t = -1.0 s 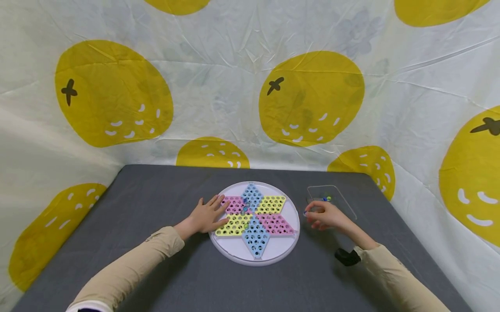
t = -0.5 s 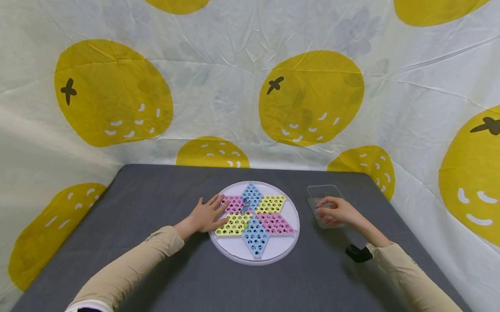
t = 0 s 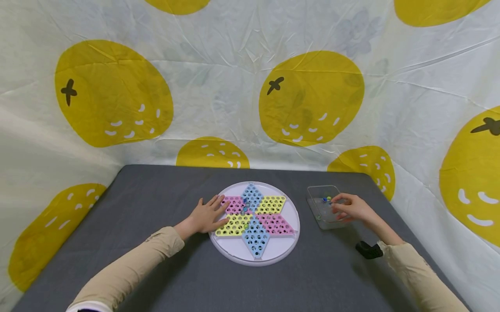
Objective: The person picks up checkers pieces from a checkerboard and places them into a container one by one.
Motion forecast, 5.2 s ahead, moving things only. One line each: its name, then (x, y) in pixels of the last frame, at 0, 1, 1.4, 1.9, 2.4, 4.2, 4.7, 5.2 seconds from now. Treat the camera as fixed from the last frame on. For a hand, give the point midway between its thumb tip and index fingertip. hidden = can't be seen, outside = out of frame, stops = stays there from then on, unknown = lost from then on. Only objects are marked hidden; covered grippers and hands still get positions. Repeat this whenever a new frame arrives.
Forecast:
blue glass marble: (331, 205) (338, 203) (324, 226) stops
right hand: (338, 205) (346, 203) (346, 203) (341, 203) (334, 205) (285, 208) (270, 208) (259, 206)

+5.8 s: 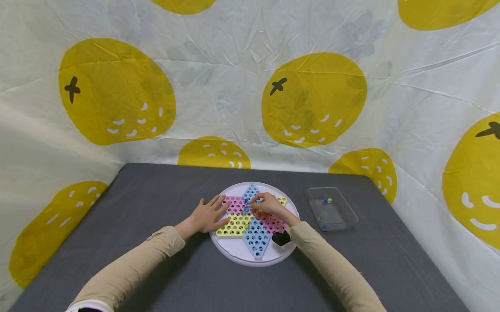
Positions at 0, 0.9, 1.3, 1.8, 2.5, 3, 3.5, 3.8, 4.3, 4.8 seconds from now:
light blue glass marble: (249, 205) (249, 205) (249, 205) (252, 207) (265, 206) (280, 205) (293, 203) (300, 204) (316, 202) (328, 200)
right hand: (255, 206) (253, 207) (254, 207) (256, 208) (272, 208) (285, 207) (299, 205) (307, 205) (323, 203) (335, 201)

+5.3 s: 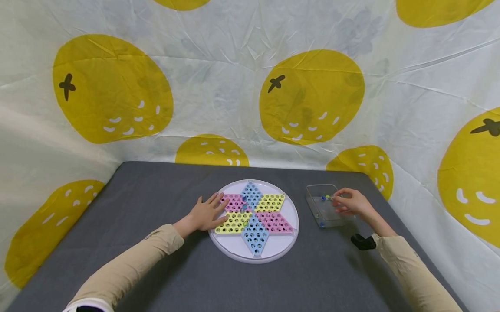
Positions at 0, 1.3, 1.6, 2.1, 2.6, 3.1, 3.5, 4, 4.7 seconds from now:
light blue glass marble: (332, 198) (320, 221) stops
right hand: (339, 198) (329, 198) (322, 199) (309, 202) (297, 203) (282, 206) (272, 209) (261, 211) (251, 207)

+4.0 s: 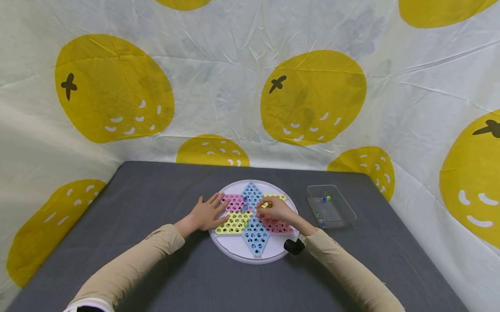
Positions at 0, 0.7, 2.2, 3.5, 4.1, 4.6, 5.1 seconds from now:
teal glass marble: (245, 207) (245, 207) (245, 207) (256, 205) (266, 206) (275, 206) (288, 204)
right hand: (262, 212) (252, 208) (250, 209) (259, 208) (271, 208) (280, 209) (294, 205)

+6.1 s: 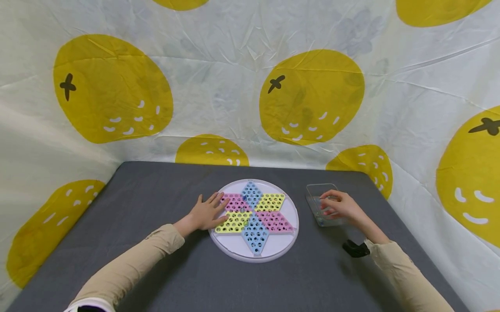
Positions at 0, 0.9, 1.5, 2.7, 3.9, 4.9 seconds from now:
teal glass marble: (320, 200) (337, 201) (326, 223) stops
right hand: (327, 201) (344, 201) (345, 202) (333, 197) (278, 196) (252, 199)

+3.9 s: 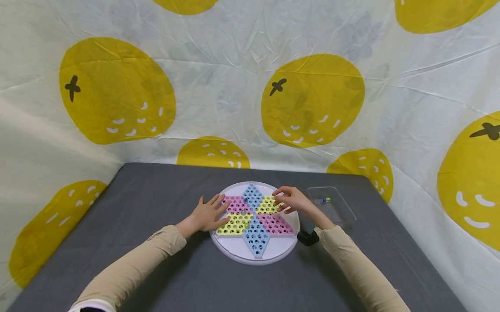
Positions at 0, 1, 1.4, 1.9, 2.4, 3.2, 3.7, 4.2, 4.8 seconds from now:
dark blue glass marble: (245, 200) (245, 200) (245, 200) (245, 201) (245, 201) (246, 201) (253, 200) (262, 199) (278, 199)
right hand: (279, 198) (253, 201) (249, 201) (248, 201) (249, 202) (250, 202) (256, 202) (266, 201) (281, 200)

